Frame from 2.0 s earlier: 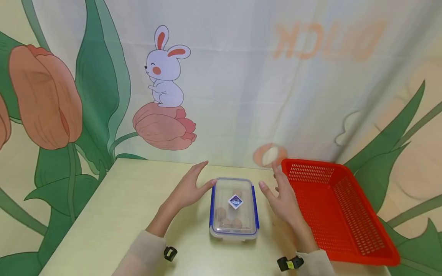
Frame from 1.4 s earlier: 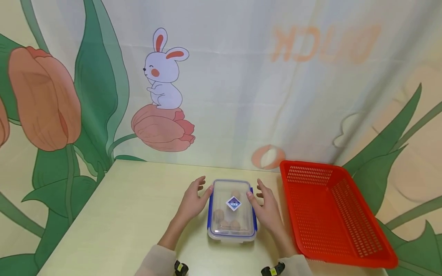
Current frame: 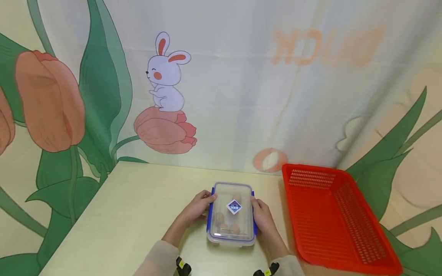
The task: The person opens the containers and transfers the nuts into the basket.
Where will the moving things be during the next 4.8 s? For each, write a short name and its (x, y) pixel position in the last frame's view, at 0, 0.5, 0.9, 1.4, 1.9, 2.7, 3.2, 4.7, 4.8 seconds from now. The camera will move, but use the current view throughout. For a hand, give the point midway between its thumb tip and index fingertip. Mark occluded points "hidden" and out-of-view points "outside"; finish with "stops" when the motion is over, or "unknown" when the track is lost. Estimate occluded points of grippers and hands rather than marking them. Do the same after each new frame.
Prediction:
right hand: (247, 194) (248, 193) (248, 193) (248, 193) (252, 196) (246, 195) (246, 196) (249, 202) (249, 204)

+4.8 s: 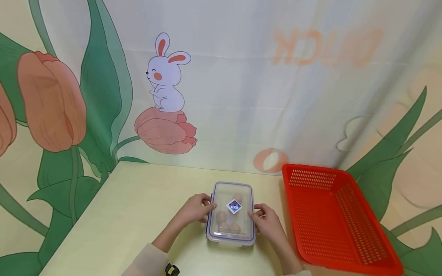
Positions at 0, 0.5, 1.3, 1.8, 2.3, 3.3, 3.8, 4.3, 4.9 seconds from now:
clear plastic lid with blue seal: (232, 211) (233, 210) (232, 205) (217, 189) (206, 182) (181, 176) (171, 194) (162, 205) (163, 212)
left hand: (215, 198) (215, 198) (214, 193) (200, 176) (188, 166) (163, 158) (157, 176) (151, 189) (152, 197)
right hand: (249, 204) (249, 204) (249, 199) (236, 187) (226, 183) (210, 179) (197, 190) (189, 199) (188, 208)

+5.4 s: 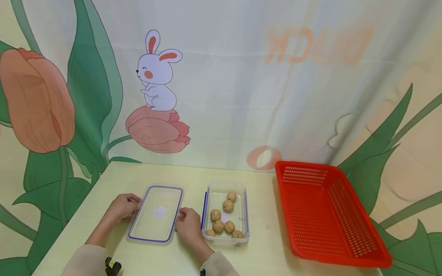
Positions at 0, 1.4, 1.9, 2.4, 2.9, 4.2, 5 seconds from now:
left hand: (147, 198) (148, 193) (184, 180) (207, 181) (211, 185) stops
right hand: (183, 209) (178, 208) (207, 188) (226, 183) (228, 186) (228, 188) (226, 191)

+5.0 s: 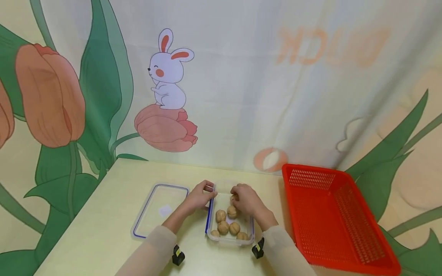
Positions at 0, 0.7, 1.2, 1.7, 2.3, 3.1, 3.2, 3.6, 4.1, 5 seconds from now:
walnut: (233, 199) (231, 190) (264, 190) (302, 196) (301, 205) (301, 207) (301, 207) (304, 218) stops
right hand: (231, 192) (228, 184) (259, 186) (294, 190) (295, 198) (293, 199) (293, 199) (295, 197) (278, 191) (231, 195)

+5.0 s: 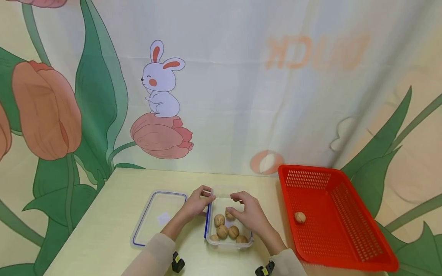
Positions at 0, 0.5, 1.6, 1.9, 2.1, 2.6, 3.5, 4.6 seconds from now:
walnut: (230, 215) (230, 215) (229, 212) (228, 212) (226, 213) (228, 206) (280, 193) (299, 206)
right hand: (228, 198) (225, 204) (227, 204) (226, 204) (225, 204) (227, 198) (276, 187) (292, 198)

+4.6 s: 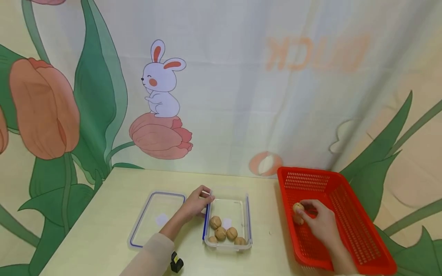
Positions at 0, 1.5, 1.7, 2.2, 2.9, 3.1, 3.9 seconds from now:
walnut: (298, 209) hidden hidden (306, 224) stops
right hand: (292, 200) (291, 202) (291, 202) (290, 198) (243, 195) (228, 200) (217, 213)

